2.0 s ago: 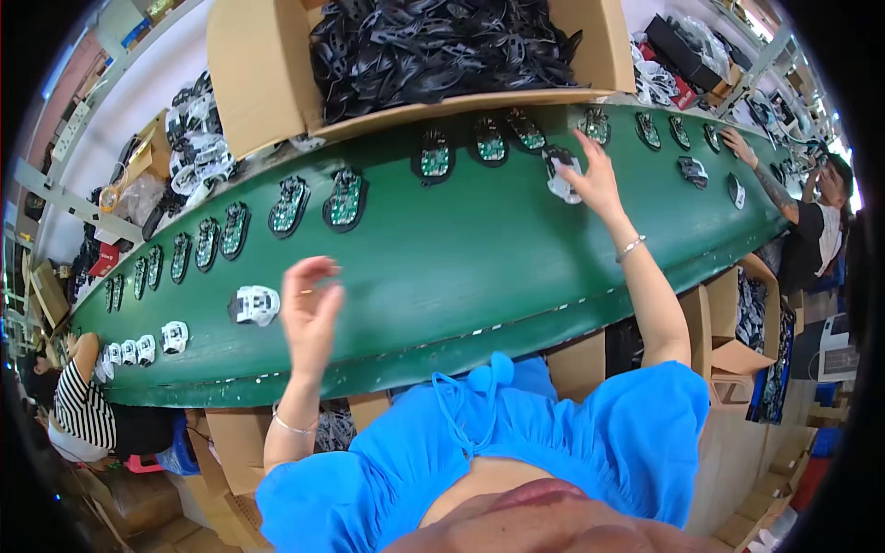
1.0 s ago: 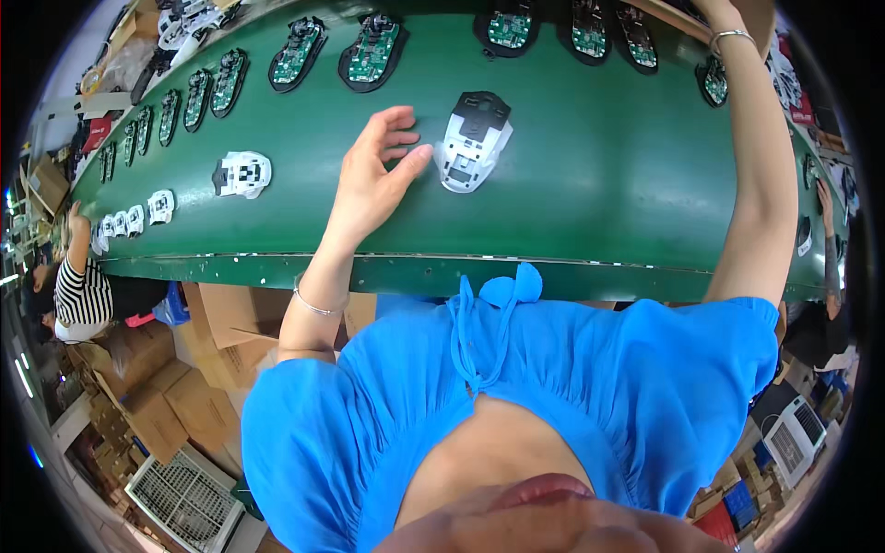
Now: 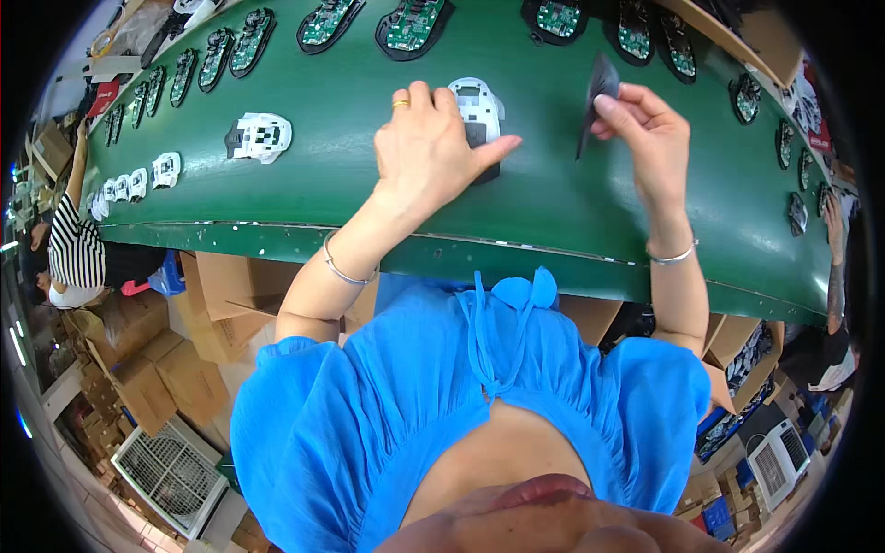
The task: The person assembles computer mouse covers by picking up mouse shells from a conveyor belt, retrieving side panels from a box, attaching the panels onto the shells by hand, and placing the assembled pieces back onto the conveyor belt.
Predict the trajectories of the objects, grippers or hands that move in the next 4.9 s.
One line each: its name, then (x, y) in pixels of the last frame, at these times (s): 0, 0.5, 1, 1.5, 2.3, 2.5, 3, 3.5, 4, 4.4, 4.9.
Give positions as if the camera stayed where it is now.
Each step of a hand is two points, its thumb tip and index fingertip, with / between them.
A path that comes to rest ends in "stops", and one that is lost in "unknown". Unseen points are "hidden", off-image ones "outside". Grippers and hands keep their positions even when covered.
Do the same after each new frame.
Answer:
white and black mouse shell: (474, 127) (488, 122) (482, 123) (477, 116) (458, 109) (460, 109) (466, 110) (472, 111) (466, 105) (464, 110) (457, 113)
black mouse side panel: (597, 102) (605, 136) (509, 114) (495, 110) (473, 109) (472, 109) (468, 110) (466, 110) (455, 104) (450, 107) (443, 114)
left hand: (499, 142)/(439, 113) (473, 111)/(484, 83) (459, 92)/(488, 83) (435, 85)/(477, 81) (466, 134)/(456, 76) (449, 146)/(467, 79) (474, 141)/(487, 101) (468, 120)/(486, 93) (456, 113)/(492, 99) (442, 116)/(488, 95) (437, 130)/(467, 82)
right hand: (599, 102)/(598, 88) (605, 134)/(605, 122) (519, 116)/(530, 106) (499, 110)/(520, 109) (602, 164)/(590, 174) (501, 285)/(488, 285) (234, 469)/(230, 433) (285, 530)/(260, 489) outside/(267, 552) (268, 540)/(245, 538) (392, 517)/(376, 500)

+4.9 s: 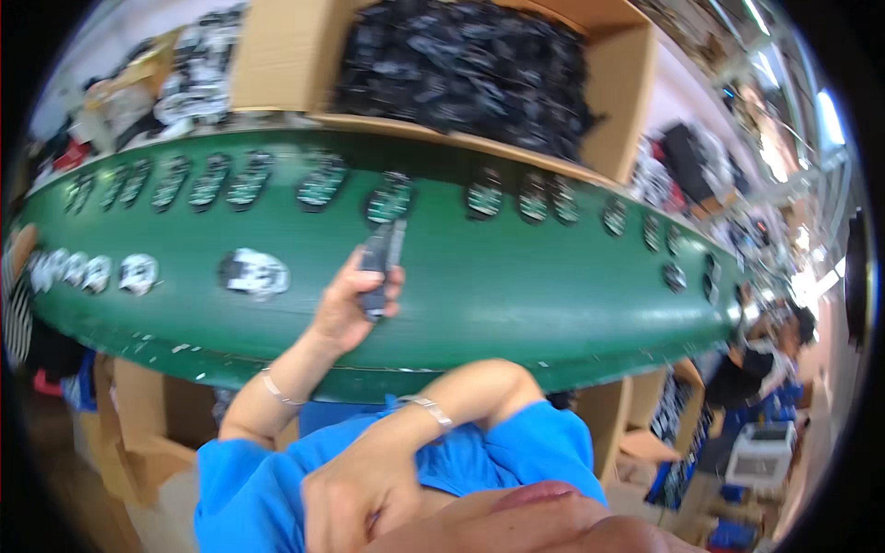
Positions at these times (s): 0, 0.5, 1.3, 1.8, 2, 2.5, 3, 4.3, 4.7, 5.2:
white and black mouse shell: (383, 267) (385, 253) (409, 274) (405, 272) (404, 270) (406, 272) (410, 282) (424, 298) (409, 302) (415, 265)
black mouse side panel: (375, 267) (396, 242) (431, 279) (430, 281) (429, 276) (431, 273) (430, 296) (435, 326) (412, 332) hidden
left hand: (373, 277)/(389, 244) (385, 249)/(388, 234) (426, 331)/(395, 245) (421, 323)/(388, 243) (421, 321)/(386, 246) (424, 323)/(386, 248) (400, 324)/(395, 253) (411, 323)/(397, 262) (398, 329)/(397, 268) (391, 296)/(382, 223)
right hand: outside (446, 264)/(434, 261) (428, 288)/(424, 273) (422, 296)/(423, 278) (427, 289)/(437, 291) (429, 287)/(446, 296) (422, 298)/(425, 271) (441, 332)/(449, 308) (434, 332)/(438, 315) (422, 314)/(424, 292)

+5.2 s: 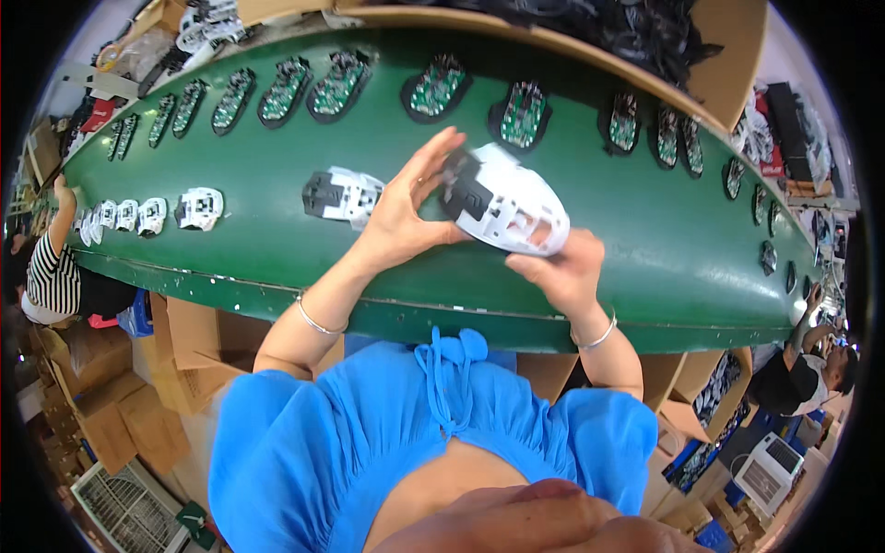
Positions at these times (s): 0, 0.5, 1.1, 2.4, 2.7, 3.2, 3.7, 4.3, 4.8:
white and black mouse shell: (505, 202) (412, 193) (426, 176) (441, 206) (448, 194) (451, 200) (463, 209) (457, 217) (463, 225)
black mouse side panel: hidden hidden hidden (504, 202) (509, 205) (481, 217) (483, 229) (473, 249) (478, 257)
left hand: (472, 236)/(467, 146) (373, 166)/(439, 168) (396, 162)/(440, 156) (398, 185)/(466, 171) (427, 180)/(438, 165) (430, 189)/(438, 174) (447, 264)/(442, 188) (445, 273)/(450, 170) (451, 293)/(452, 181)
right hand: (506, 260)/(511, 235) (537, 185)/(533, 160) (690, 66)/(699, 60) (519, 214)/(521, 181) (523, 214)/(525, 199) (484, 217)/(497, 194) (487, 233)/(477, 192) (506, 249)/(476, 203) (499, 248)/(481, 209)

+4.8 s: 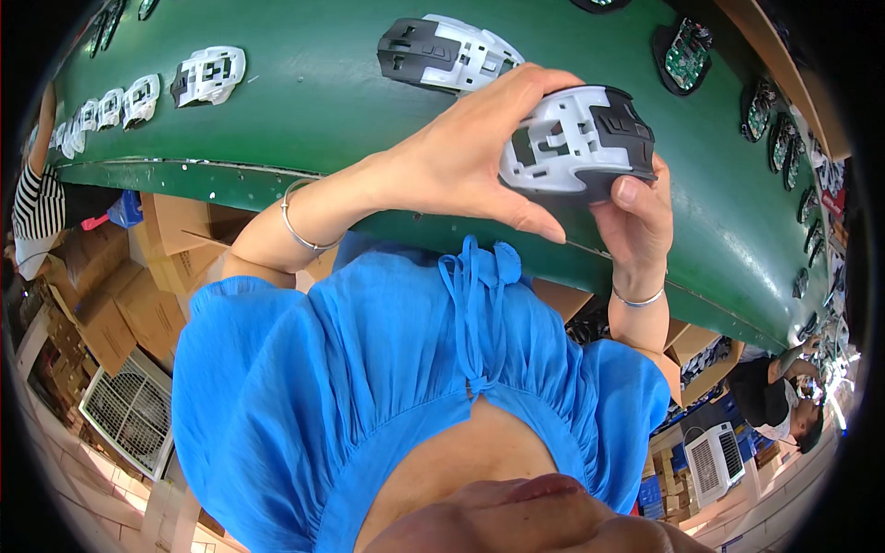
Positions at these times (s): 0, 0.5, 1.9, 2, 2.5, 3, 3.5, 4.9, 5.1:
white and black mouse shell: (577, 141) (584, 157) (539, 134) (535, 144) (570, 172) (612, 176) (620, 166) (756, 240) (756, 240)
white and black mouse shell: (449, 55) (449, 55) (449, 55) (449, 55) (449, 55) (449, 55) (449, 55) (476, 62) (378, 54)
black mouse side panel: hidden (594, 103) (558, 72) (555, 79) (571, 71) (562, 67) (544, 58) hidden hidden
black mouse side panel: (586, 187) (598, 206) (571, 178) (561, 188) (510, 161) (525, 149) (525, 143) hidden hidden
left hand: (542, 221)/(583, 85) (548, 218)/(598, 107) (522, 192)/(547, 75) (515, 193)/(545, 77) (459, 184)/(524, 57) (461, 195)/(508, 59) (478, 198)/(491, 68) (430, 82)/(491, 38) (350, 68)/(407, 50)
right hand: (616, 186)/(590, 123) (626, 216)/(609, 134) (616, 174)/(578, 102) (609, 178)/(575, 103) (551, 184)/(544, 127) (536, 188)/(543, 112) (528, 180)/(540, 108) (765, 257)/(775, 263) (804, 170)/(818, 163)

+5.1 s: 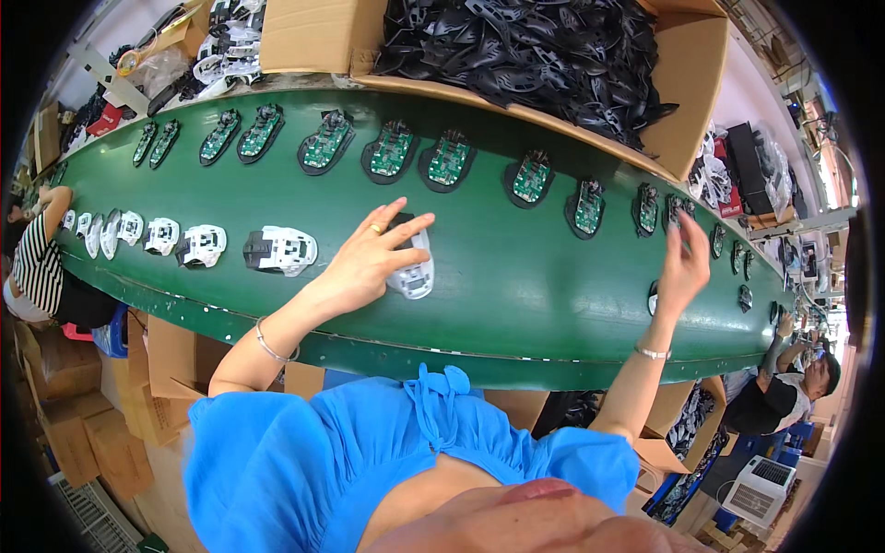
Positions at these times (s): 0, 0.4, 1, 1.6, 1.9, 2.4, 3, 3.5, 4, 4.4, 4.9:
white and black mouse shell: (409, 257) (396, 258) (405, 252) (420, 258) (413, 246) (401, 241) (395, 239) (388, 238) (390, 238) (396, 266) (398, 266)
black mouse side panel: hidden hidden (559, 74) (545, 218) (527, 240) (422, 233) (424, 231) (419, 235) (419, 251) (420, 293) (421, 308)
left hand: (384, 265)/(420, 254) (424, 270)/(380, 225) (412, 280)/(393, 230) (434, 280)/(397, 241) (423, 254)/(404, 218) (380, 208)/(408, 206) (379, 209)/(404, 213) (386, 216)/(392, 215) (396, 281)/(389, 211) (385, 300)/(400, 231) (399, 312)/(388, 238)
right hand: (671, 227)/(679, 213) (521, 83)/(515, 65) (565, 65)/(571, 53) (556, 213)/(557, 205) (536, 241)/(534, 232) (432, 229)/(439, 224) (431, 219)/(441, 223) (425, 224)/(436, 227) (420, 249)/(418, 215) (421, 300)/(414, 270) (436, 319)/(439, 287)

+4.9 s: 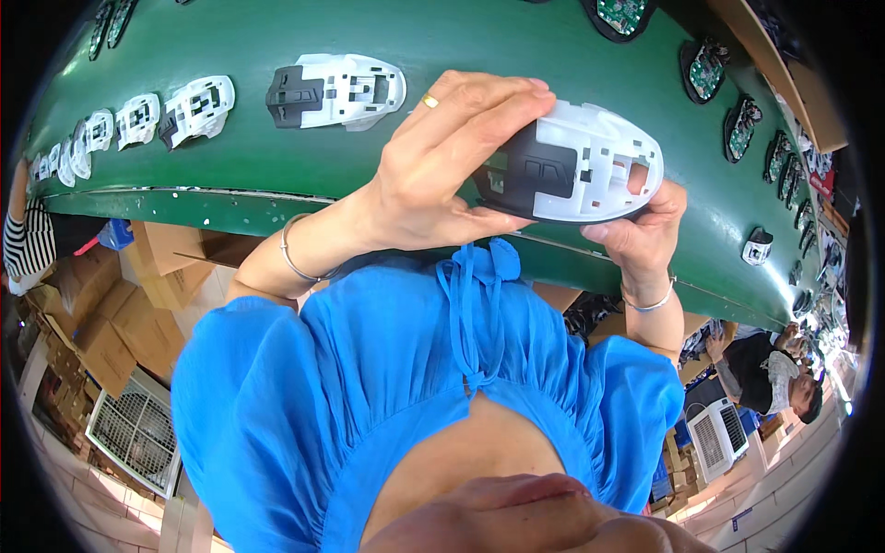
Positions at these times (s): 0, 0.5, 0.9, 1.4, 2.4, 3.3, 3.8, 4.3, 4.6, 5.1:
white and black mouse shell: (567, 163) (563, 126) (505, 124) (504, 140) (454, 103) (469, 89) (485, 89) (494, 128) (522, 127) (514, 122)
black mouse side panel: (570, 221) hidden hidden hidden (454, 45) hidden hidden hidden hidden (533, 65)
black mouse side panel: hidden hidden hidden hidden hidden (506, 110) (531, 116) (519, 183) (530, 180) (533, 172)
left hand: (528, 211)/(543, 99) (521, 175)/(541, 56) (482, 113)/(521, 101) (486, 135)/(527, 102) (444, 87)/(484, 75) (455, 84)/(450, 49) (516, 175)/(461, 48) (490, 209)/(485, 92) (500, 212)/(507, 76) (495, 189)/(508, 61)
right hand: (581, 235)/(595, 190) (561, 199)/(576, 172) (562, 170)/(560, 153) unknown

